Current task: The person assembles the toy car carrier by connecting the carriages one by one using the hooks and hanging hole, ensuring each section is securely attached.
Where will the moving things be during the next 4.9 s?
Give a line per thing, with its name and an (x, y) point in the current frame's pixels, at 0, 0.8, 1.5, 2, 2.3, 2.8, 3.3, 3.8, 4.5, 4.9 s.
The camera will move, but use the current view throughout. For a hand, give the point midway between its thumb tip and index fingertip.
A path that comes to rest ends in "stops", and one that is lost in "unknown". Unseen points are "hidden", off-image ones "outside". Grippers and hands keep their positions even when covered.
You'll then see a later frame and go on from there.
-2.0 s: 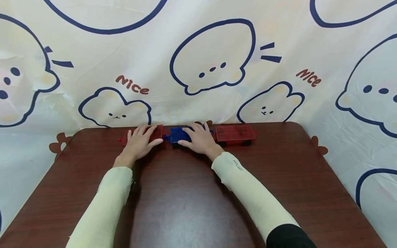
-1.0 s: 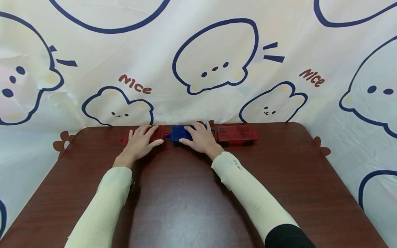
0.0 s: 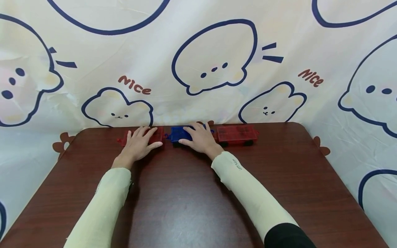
left hand: (155, 135) (154, 136) (154, 136) (154, 135) (156, 135) (160, 134) (164, 135) (168, 134) (173, 133) unknown

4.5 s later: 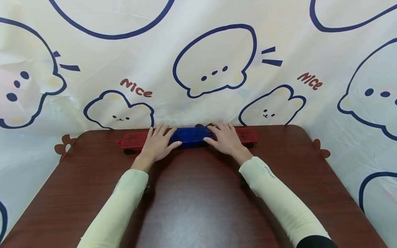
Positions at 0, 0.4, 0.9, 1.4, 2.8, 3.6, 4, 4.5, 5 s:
right hand: (202, 132) (205, 133) (209, 133) (210, 133) (215, 135) stops

